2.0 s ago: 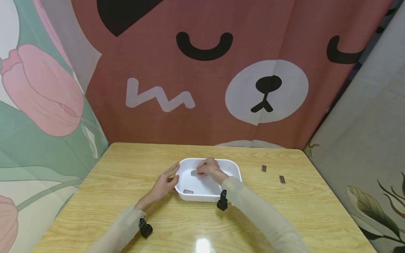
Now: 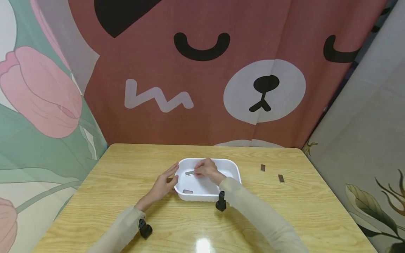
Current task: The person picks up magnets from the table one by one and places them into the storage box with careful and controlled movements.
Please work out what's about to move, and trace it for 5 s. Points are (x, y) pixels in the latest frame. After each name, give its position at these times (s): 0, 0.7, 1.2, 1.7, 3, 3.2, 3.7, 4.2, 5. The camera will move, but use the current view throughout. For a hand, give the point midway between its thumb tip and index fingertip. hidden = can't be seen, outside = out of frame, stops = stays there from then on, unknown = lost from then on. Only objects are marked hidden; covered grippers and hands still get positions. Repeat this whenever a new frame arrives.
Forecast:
right hand: (196, 171) (195, 172) (194, 172) (194, 172) (200, 172) (201, 172) (204, 172) (207, 171) (211, 168)

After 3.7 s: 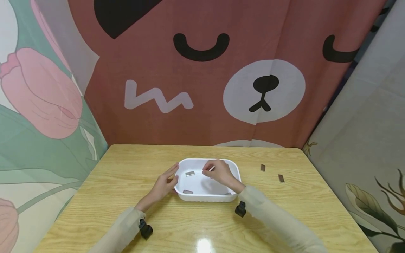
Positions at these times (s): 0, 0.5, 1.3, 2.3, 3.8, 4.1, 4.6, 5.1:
right hand: (204, 172) (207, 171) (211, 169) (218, 167) (230, 164) (234, 164) (241, 165) (244, 167)

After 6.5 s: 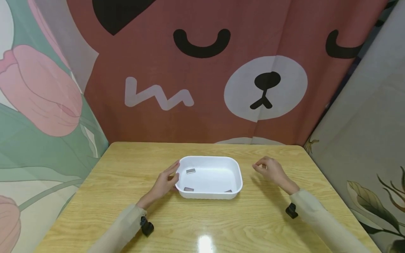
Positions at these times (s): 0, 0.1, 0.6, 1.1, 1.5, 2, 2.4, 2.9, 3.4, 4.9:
right hand: (256, 167) (256, 168) (260, 167) (264, 168) (270, 169) (275, 171) (281, 173) (284, 179) (283, 177) (288, 182)

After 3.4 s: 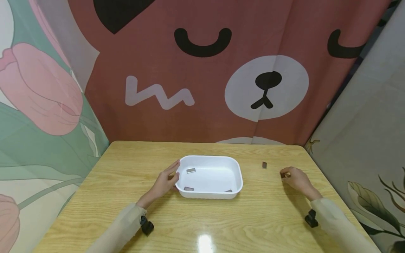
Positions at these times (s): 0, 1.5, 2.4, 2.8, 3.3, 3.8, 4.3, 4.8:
right hand: (284, 177) (288, 182) (289, 184) (290, 184) (290, 184) (289, 184) (288, 182) (288, 181)

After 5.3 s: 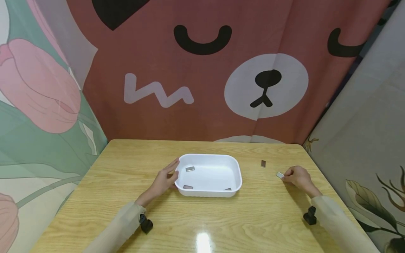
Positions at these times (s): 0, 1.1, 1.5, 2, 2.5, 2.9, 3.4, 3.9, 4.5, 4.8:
small rectangular silver magnet: (280, 176) (280, 176) (280, 176) (278, 174) (277, 174) (276, 173) (274, 172) (272, 171) (269, 170) (268, 169)
right hand: (287, 179) (286, 178) (286, 178) (285, 177) (283, 176) (282, 175) (280, 175) (278, 173) (276, 172) (274, 171)

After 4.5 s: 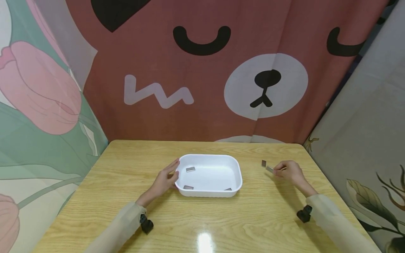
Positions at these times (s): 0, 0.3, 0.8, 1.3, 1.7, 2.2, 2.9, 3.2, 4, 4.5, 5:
small rectangular silver magnet: (270, 169) (268, 169) (266, 168) (265, 167) (263, 166) (259, 164) (254, 162) (252, 162) (244, 160) (240, 161) (236, 162)
right hand: (276, 172) (274, 171) (271, 170) (270, 169) (268, 167) (265, 166) (260, 164) (258, 163) (250, 162) (246, 162) (242, 163)

